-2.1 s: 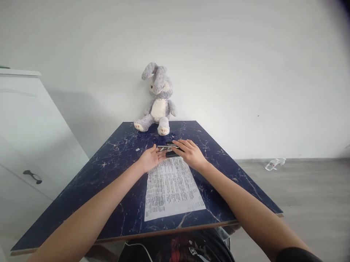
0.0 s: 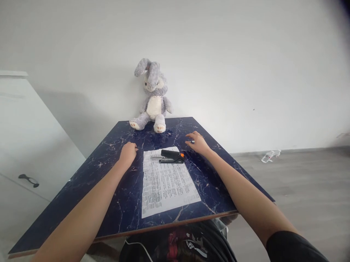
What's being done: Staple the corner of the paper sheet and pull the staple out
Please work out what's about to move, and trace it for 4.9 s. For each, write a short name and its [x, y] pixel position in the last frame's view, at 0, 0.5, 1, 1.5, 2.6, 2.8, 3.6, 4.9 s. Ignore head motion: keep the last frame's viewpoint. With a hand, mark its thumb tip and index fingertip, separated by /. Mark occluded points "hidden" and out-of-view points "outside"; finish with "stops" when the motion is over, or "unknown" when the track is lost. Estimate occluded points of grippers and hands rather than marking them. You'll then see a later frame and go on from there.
black stapler with orange button: [172, 156] [171, 156] [172, 156] [171, 156] [174, 155] [173, 155] [178, 160] [142, 163]
printed paper sheet: [167, 181] [167, 181] [167, 181] [167, 181] [167, 181] [167, 181] [182, 178] [140, 189]
left hand: [136, 149]/[137, 151] [149, 143]/[152, 147] [159, 154]/[160, 153] [162, 158]/[162, 157] [156, 163]/[162, 158] [160, 161]/[163, 155] [157, 146]/[159, 150] [126, 138]/[131, 141]
right hand: [186, 142]/[185, 137] [171, 161]/[166, 150] [173, 161]/[171, 157] [173, 161]/[172, 157] [174, 158]/[175, 154] [173, 158]/[171, 154] [180, 165]/[182, 161] [145, 152]/[140, 147]

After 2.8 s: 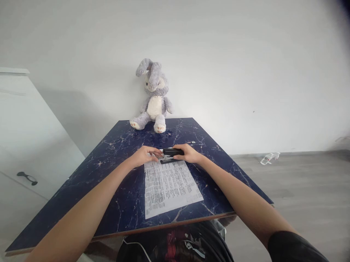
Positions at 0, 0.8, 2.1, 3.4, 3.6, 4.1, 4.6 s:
black stapler with orange button: [173, 155] [178, 160] [141, 163] [170, 162] [179, 146] [195, 138] [196, 144]
printed paper sheet: [170, 181] [182, 179] [138, 188] [171, 183] [172, 180] [172, 177] [174, 182]
left hand: [160, 161]/[163, 155] [157, 146]/[159, 150] [127, 138]/[131, 140] [159, 154]/[161, 153] [158, 153]/[159, 150] [159, 150]/[159, 144] [160, 149]/[160, 144]
right hand: [173, 158]/[171, 154] [180, 166]/[181, 161] [145, 152]/[140, 147] [166, 167]/[167, 162] [176, 145]/[174, 143] [194, 133]/[192, 135] [193, 145]/[189, 141]

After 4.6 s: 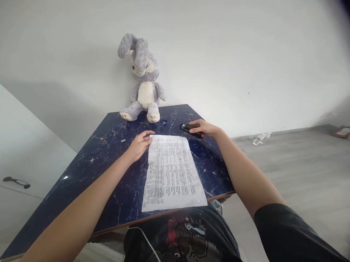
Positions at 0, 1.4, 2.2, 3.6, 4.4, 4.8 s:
black stapler with orange button: [192, 131] [192, 137] [187, 139] [173, 145] [169, 151] [164, 152]
printed paper sheet: [172, 171] [169, 168] [167, 168] [169, 165] [165, 167] [165, 167]
left hand: [154, 139]/[154, 134] [151, 136]/[151, 134] [151, 137]/[152, 135] [153, 146]/[156, 142] [147, 132]/[153, 138] [147, 132]/[153, 138]
right hand: [189, 132]/[184, 128] [189, 142]/[180, 136] [181, 144]/[176, 140] [168, 146]/[173, 145] [180, 157]/[171, 152] [168, 158]/[158, 153]

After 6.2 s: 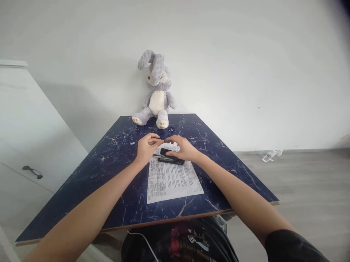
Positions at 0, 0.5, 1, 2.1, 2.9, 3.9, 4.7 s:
black stapler with orange button: [171, 156] [171, 156] [171, 156] [176, 149] stops
left hand: [163, 140]/[159, 138] [155, 139]/[154, 139] [136, 147]/[138, 147] [162, 148]/[164, 142] [165, 152]/[168, 151] [165, 150]/[167, 148] [166, 153]/[169, 152]
right hand: [166, 155]/[166, 146] [178, 137]/[177, 135] [201, 138]/[200, 137] [175, 153]/[174, 149] stops

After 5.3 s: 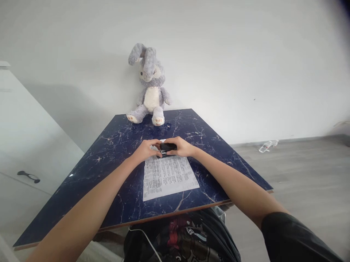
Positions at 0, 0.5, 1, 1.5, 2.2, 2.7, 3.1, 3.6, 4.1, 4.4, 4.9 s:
black stapler with orange button: [169, 149] [166, 152] [197, 145] [172, 158] [172, 158] [172, 158] [172, 158] [181, 135] [192, 134] stops
printed paper sheet: [167, 170] [167, 170] [198, 159] [188, 162] [136, 176] [171, 175] [170, 175] [171, 172] stops
left hand: [163, 156]/[163, 145] [161, 159]/[162, 146] [162, 145]/[162, 145] [148, 132]/[151, 137] [116, 127]/[121, 131] [153, 142]/[154, 145] [157, 148]/[157, 146] [157, 145]/[157, 142] [157, 144]/[154, 135] [157, 144]/[155, 137] [155, 145]/[155, 138]
right hand: [167, 153]/[164, 147] [164, 158]/[158, 150] [194, 144]/[193, 145] [179, 141]/[177, 135] [140, 148]/[139, 140] [167, 149]/[166, 140] [169, 147]/[171, 149] [179, 136]/[177, 133] [188, 130]/[187, 132] [189, 137]/[189, 136] [189, 139]/[189, 139]

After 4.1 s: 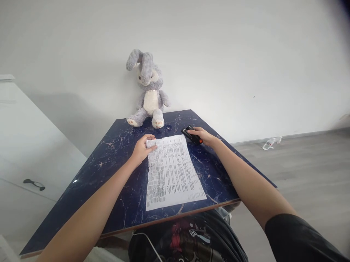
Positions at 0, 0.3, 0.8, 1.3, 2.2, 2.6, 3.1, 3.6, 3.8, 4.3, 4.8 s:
black stapler with orange button: [192, 135] [192, 138] [192, 138] [191, 139] [192, 139] [194, 137] [194, 137] [191, 137] [189, 138] [185, 144] [184, 142]
left hand: [157, 147]/[155, 138] [157, 147]/[155, 140] [156, 148]/[156, 141] [156, 147]/[156, 142] [158, 146]/[158, 142] [159, 147]/[159, 142] [159, 146]/[159, 143] [160, 145]/[159, 142] [161, 146]/[161, 142] [162, 146]/[162, 142] [159, 147]/[160, 145]
right hand: [188, 131]/[187, 133] [189, 139]/[189, 138] [189, 140]/[189, 140] [189, 141]/[188, 140] [190, 141]/[189, 140] [191, 139]/[189, 138] [194, 140]/[185, 135] [192, 142]/[183, 137] [191, 144]/[181, 139] [181, 151]/[181, 144] [181, 149]/[179, 143]

